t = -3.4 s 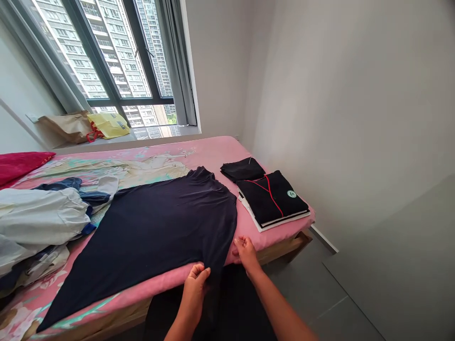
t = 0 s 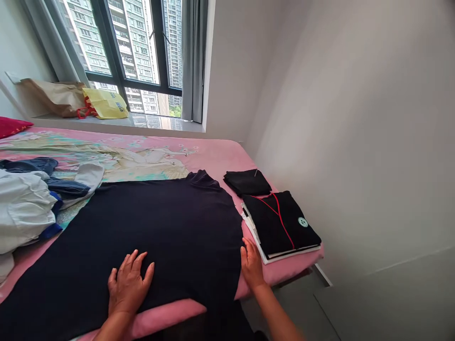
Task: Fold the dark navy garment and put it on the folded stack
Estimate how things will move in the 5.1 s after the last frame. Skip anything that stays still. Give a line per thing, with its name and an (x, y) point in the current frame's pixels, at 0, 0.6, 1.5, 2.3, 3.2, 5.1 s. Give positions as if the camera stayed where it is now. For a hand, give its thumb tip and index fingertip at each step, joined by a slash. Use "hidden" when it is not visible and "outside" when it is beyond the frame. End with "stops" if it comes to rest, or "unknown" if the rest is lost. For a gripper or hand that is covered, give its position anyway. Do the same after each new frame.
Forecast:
dark navy T-shirt: (146, 239) (142, 237) (142, 238) (150, 238) (152, 242) (154, 222)
left hand: (149, 263)/(145, 253) (196, 274)/(197, 265) (212, 274)/(209, 261) (218, 316)/(218, 311) (217, 319)/(215, 312) unknown
right hand: (241, 247)/(241, 237) (243, 238)/(243, 239) (241, 235)/(243, 242) (243, 237)/(243, 243) (243, 333)/(242, 308) (220, 208)/(220, 207)

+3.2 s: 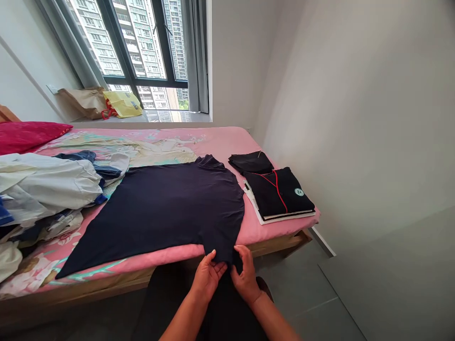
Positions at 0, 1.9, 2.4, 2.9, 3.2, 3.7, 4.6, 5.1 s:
dark navy T-shirt: (169, 207) (164, 189) (167, 188) (176, 195) (177, 194) (173, 223) stops
right hand: (236, 261)/(236, 246) (218, 178)/(219, 178) (225, 202)/(229, 195) (229, 207)/(232, 204) (227, 200)/(230, 201) (249, 235)/(246, 232) (222, 208)/(226, 206) (222, 200)/(224, 203)

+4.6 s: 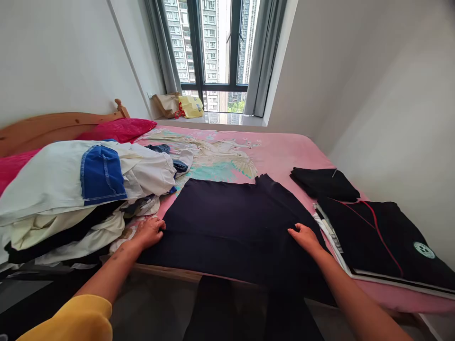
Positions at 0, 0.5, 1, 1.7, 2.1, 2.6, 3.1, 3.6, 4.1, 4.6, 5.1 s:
dark navy T-shirt: (227, 230) (231, 227) (235, 225) (240, 217) (245, 217) (272, 210) (289, 211) (286, 213) (285, 214) stops
left hand: (160, 232)/(164, 230) (164, 223)/(166, 218) (190, 253)/(194, 242) (271, 222)/(270, 215) (265, 218)/(265, 212) (290, 216)/(301, 214) (292, 205)/(292, 203) (288, 204)/(286, 202) (285, 205)/(282, 203) (289, 204)/(286, 203) (287, 212)/(282, 212)
right hand: (289, 228)/(292, 227) (294, 221)/(294, 224) (296, 222)/(294, 221) (300, 222)/(296, 220) (301, 224)/(301, 222) (347, 279)/(342, 263) (348, 281)/(339, 277) (348, 283)/(342, 279) (351, 285)/(341, 281) (351, 283)/(343, 283) (355, 287)/(348, 281)

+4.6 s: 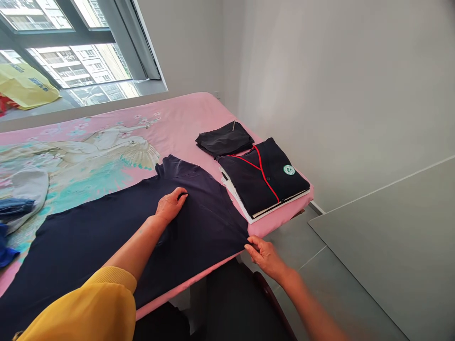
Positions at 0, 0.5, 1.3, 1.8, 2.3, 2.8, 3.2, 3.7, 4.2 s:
dark navy T-shirt: (132, 244) (130, 246) (118, 253) (119, 258) (109, 260) (105, 267) (103, 270) stops
left hand: (186, 195)/(186, 192) (187, 205)/(184, 206) (173, 224)/(170, 220) (170, 226)/(165, 228) (165, 230)/(166, 222) (145, 258)/(152, 253) outside/(23, 340) outside/(37, 323) (152, 298)/(160, 286)
right hand: (246, 245)/(245, 244) (250, 245)/(247, 241) (192, 226)/(188, 213) (192, 209)/(191, 201) (188, 199)/(189, 197) (176, 226)/(173, 224) (181, 238)/(178, 229) (178, 242)/(174, 234) (259, 242)/(256, 236)

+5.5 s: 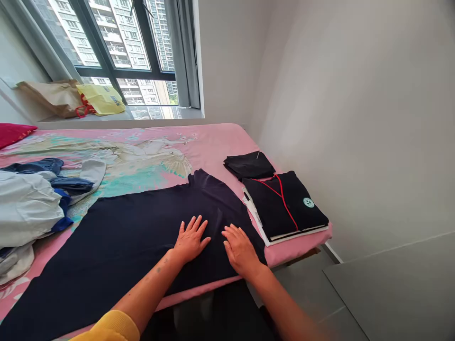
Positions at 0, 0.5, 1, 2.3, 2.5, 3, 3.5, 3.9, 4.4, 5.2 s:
dark navy T-shirt: (151, 244) (151, 244) (161, 233) (131, 272) (143, 275) (127, 272) (127, 277) (127, 271) (127, 269) (136, 267)
left hand: (209, 236)/(208, 221) (156, 219)/(155, 209) unknown
right hand: (228, 241)/(222, 232) (212, 200)/(211, 196) (209, 183)/(201, 172) (225, 245)/(218, 243) (215, 261)/(214, 249) (219, 270)/(213, 270) (196, 251)/(194, 248) (193, 228)/(192, 224) (192, 240)/(190, 239) (148, 238)/(147, 238)

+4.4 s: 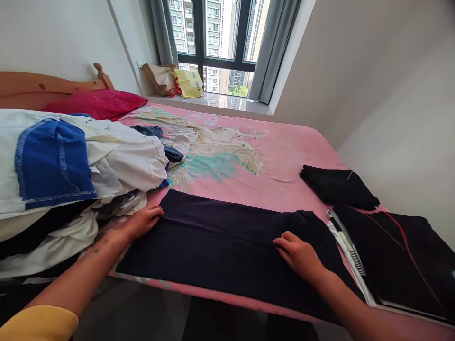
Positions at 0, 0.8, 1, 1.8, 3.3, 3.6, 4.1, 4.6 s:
dark navy T-shirt: (222, 244) (228, 246) (228, 246) (228, 246) (228, 246) (228, 246) (243, 246) (245, 246)
left hand: (159, 214)/(164, 213) (170, 212)/(183, 209) (175, 204)/(178, 196) (174, 231)/(170, 214) unknown
right hand: (281, 244)/(275, 241) (247, 225)/(241, 222) (236, 231)/(239, 215) (244, 259)/(248, 238) (357, 299)/(355, 286) (325, 271)/(324, 264) (355, 265)/(347, 261) (370, 267)/(360, 260)

